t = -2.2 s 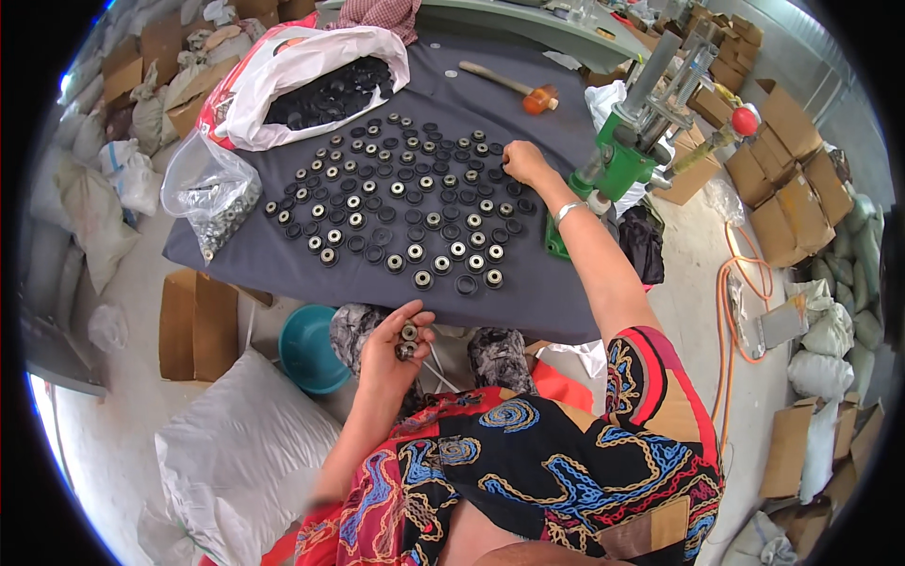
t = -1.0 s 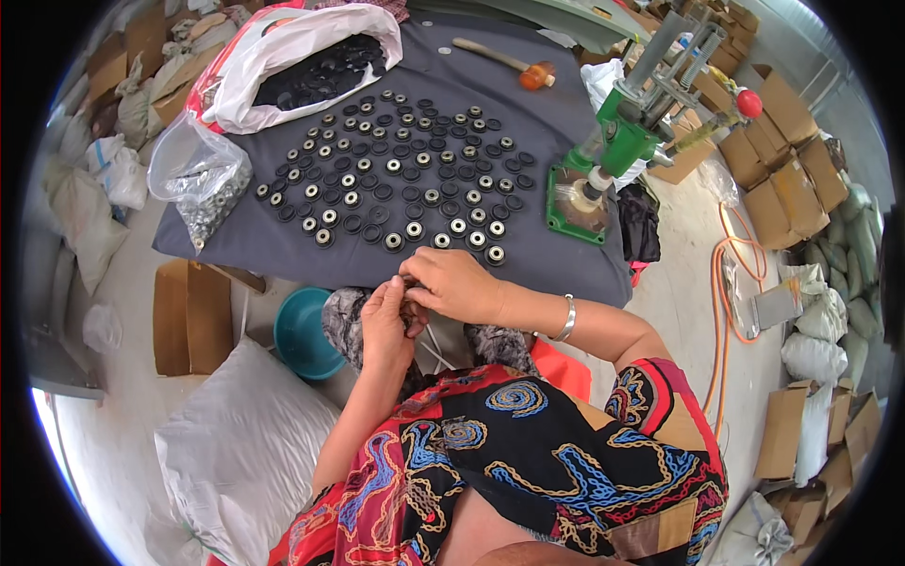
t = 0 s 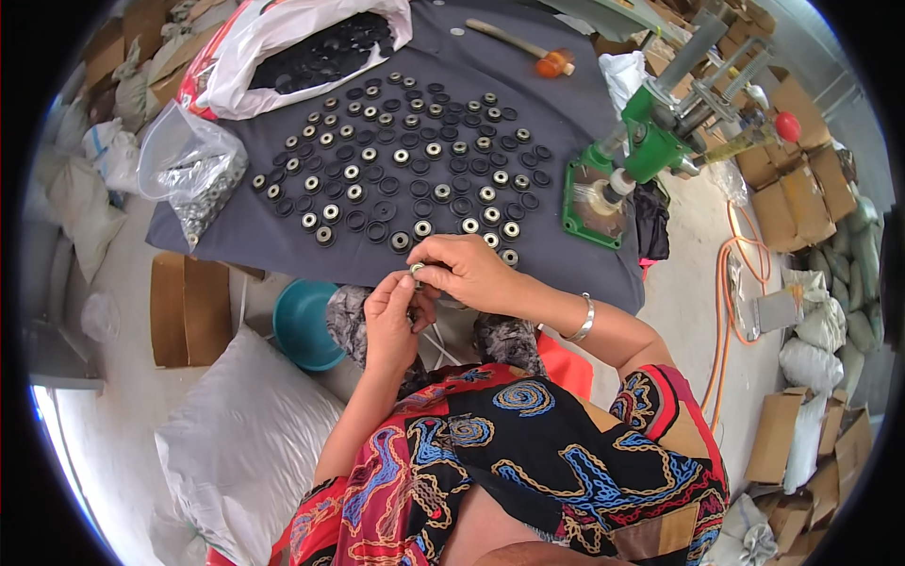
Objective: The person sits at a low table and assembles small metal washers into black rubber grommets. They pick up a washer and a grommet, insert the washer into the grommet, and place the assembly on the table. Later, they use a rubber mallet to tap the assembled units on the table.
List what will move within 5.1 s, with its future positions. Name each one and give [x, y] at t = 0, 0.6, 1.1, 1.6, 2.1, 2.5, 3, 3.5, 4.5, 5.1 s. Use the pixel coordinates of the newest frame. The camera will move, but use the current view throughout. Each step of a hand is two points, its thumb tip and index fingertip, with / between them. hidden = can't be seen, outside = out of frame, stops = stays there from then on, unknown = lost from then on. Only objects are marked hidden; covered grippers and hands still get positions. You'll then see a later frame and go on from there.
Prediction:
handful of metal washers: [416, 307] [380, 318] [367, 317] [369, 319] [359, 315] [288, 284] hidden hidden hidden hidden
small metal washer: [417, 269] [479, 153] [507, 113] [516, 117] stops
left hand: [405, 277]/[419, 279] [375, 280]/[390, 290] [350, 291]/[373, 301] [351, 292]/[374, 301] [339, 284]/[362, 292] [268, 253]/[277, 250] [155, 127]/[164, 128] [173, 216]/[175, 204] [328, 284]/[333, 279] [390, 313]/[362, 292]
right hand: [418, 275]/[414, 263] [484, 161]/[481, 144] [509, 115]/[506, 109] [518, 121]/[519, 118] [520, 110]/[515, 106] [585, 230]/[583, 222] [592, 268]/[593, 260] [567, 312]/[573, 304] [615, 337]/[610, 335] [500, 46]/[497, 48]

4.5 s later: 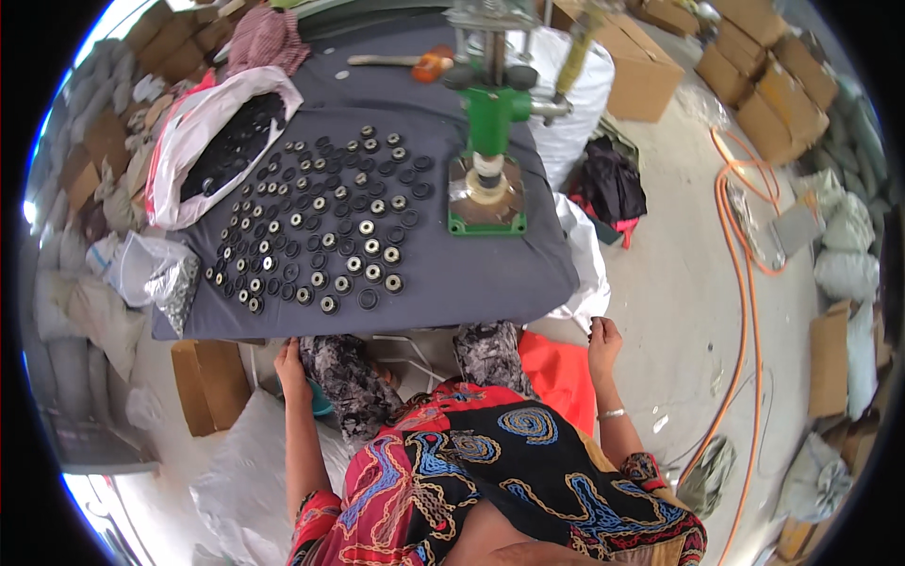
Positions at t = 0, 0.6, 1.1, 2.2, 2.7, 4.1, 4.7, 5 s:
orange-headed mallet with wooden handle: [409, 61] [409, 61] [420, 62] [350, 65] [352, 131] [310, 140] [273, 177] [278, 163]
left hand: [293, 339]/[299, 333] [339, 354]/[312, 341] [336, 366]/[307, 352] [331, 360]/[304, 347] stops
right hand: [596, 321]/[590, 321] [352, 80]/[355, 83] [400, 57]/[410, 68] [324, 73]/[327, 50] [335, 136]/[331, 107] [293, 147]/[287, 122] [259, 186]/[250, 165] [266, 173]/[256, 150]

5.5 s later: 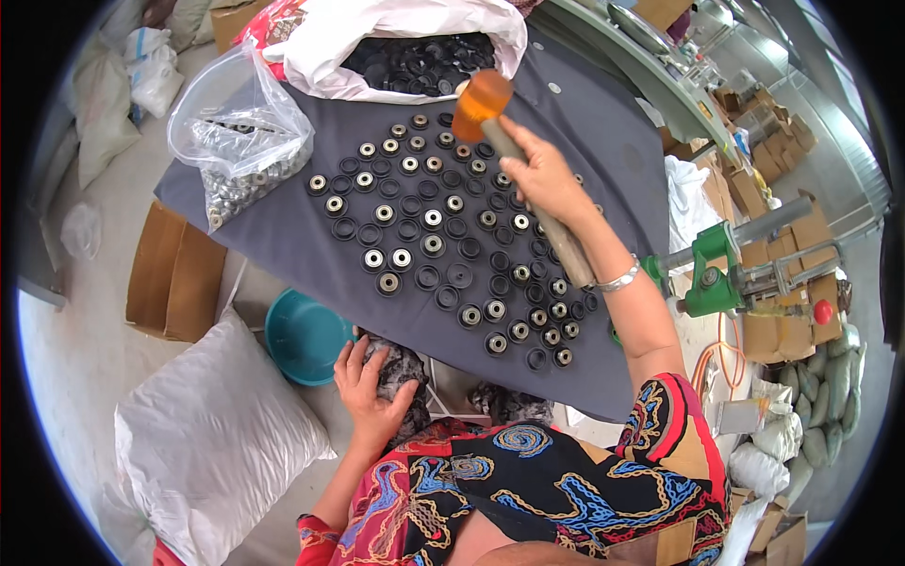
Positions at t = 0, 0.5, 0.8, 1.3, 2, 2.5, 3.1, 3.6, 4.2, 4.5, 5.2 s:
orange-headed mallet with wooden handle: [515, 161] [523, 196] [556, 194] [540, 244] [505, 197] [485, 162] [448, 153] [445, 162] [428, 181] [411, 188] [392, 221]
right hand: [503, 163]/[498, 118] [516, 195]/[513, 151] [545, 201]/[544, 155] [538, 253]/[537, 199] [498, 209]/[493, 154] [473, 168]/[470, 121] [430, 149]/[424, 107] [428, 166]/[425, 131] [418, 186]/[402, 135] [404, 197]/[385, 144] [387, 232]/[367, 183]

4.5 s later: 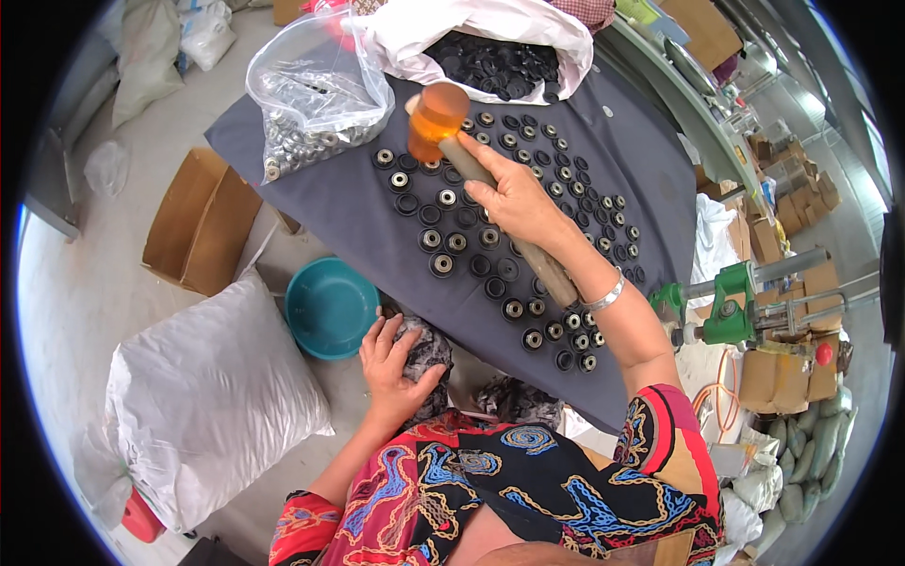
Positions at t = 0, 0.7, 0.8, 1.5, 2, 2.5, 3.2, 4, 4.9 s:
orange-headed mallet with wooden handle: [479, 178] [456, 206] [456, 202] [510, 208] [495, 265] [516, 277] [545, 266] [564, 231] [625, 236]
right hand: [471, 185]/[461, 132] [449, 215]/[437, 165] [450, 207]/[437, 157] [504, 223]/[493, 163] [491, 275]/[479, 217] [513, 285]/[507, 229] [540, 287]/[541, 227] [557, 237]/[562, 183] [619, 244]/[628, 198]

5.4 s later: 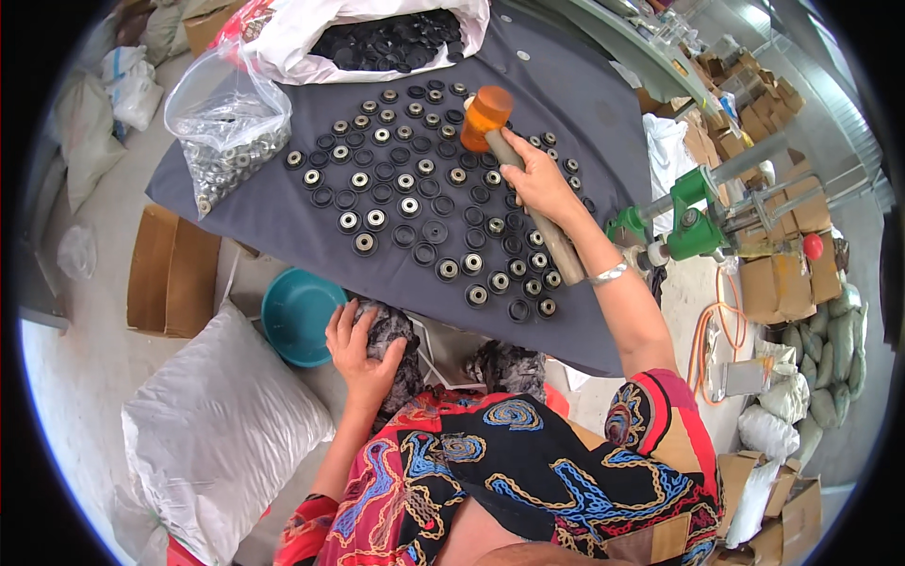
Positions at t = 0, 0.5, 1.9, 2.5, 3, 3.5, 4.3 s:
orange-headed mallet with wooden handle: [515, 170] [539, 163] [585, 206] [587, 212] [601, 197] [582, 188] [577, 168]
right hand: [505, 166]/[504, 125] [529, 160]/[529, 126] [578, 205]/[584, 165] [574, 215]/[582, 177] [593, 190]/[607, 155] [572, 178]/[581, 149] [566, 154]/[577, 129]

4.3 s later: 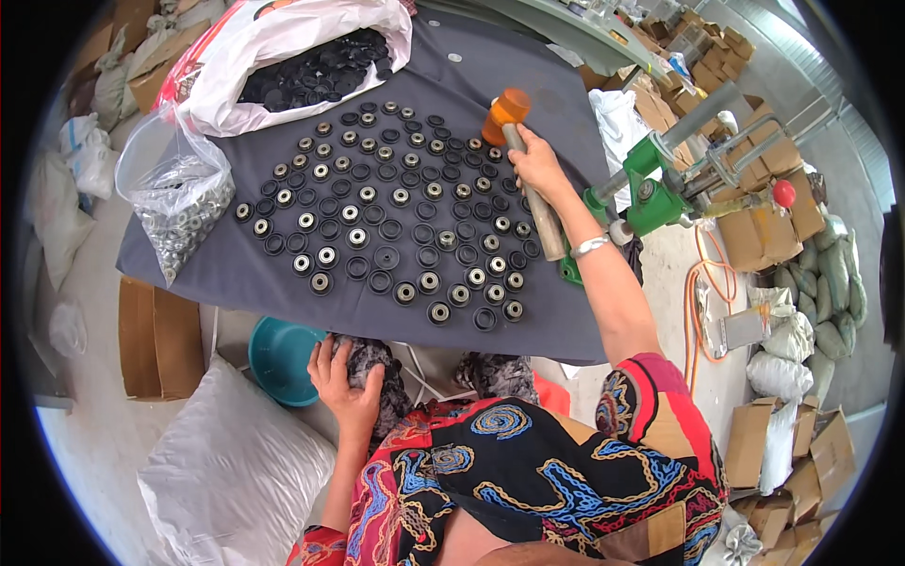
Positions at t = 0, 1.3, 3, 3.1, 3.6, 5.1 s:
orange-headed mallet with wooden handle: [525, 163] [570, 243] [502, 258] [501, 259] [492, 261] [499, 278]
left hand: [378, 368]/[349, 345] [374, 366]/[346, 344] [371, 357]/[343, 339] [370, 358]/[344, 340] [367, 358]/[341, 341] [319, 339]/[306, 333]
right hand: [510, 152]/[518, 124] [563, 245]/[566, 198] [493, 259]/[483, 208] [493, 260]/[483, 210] [487, 269]/[479, 217] [493, 288]/[477, 236]

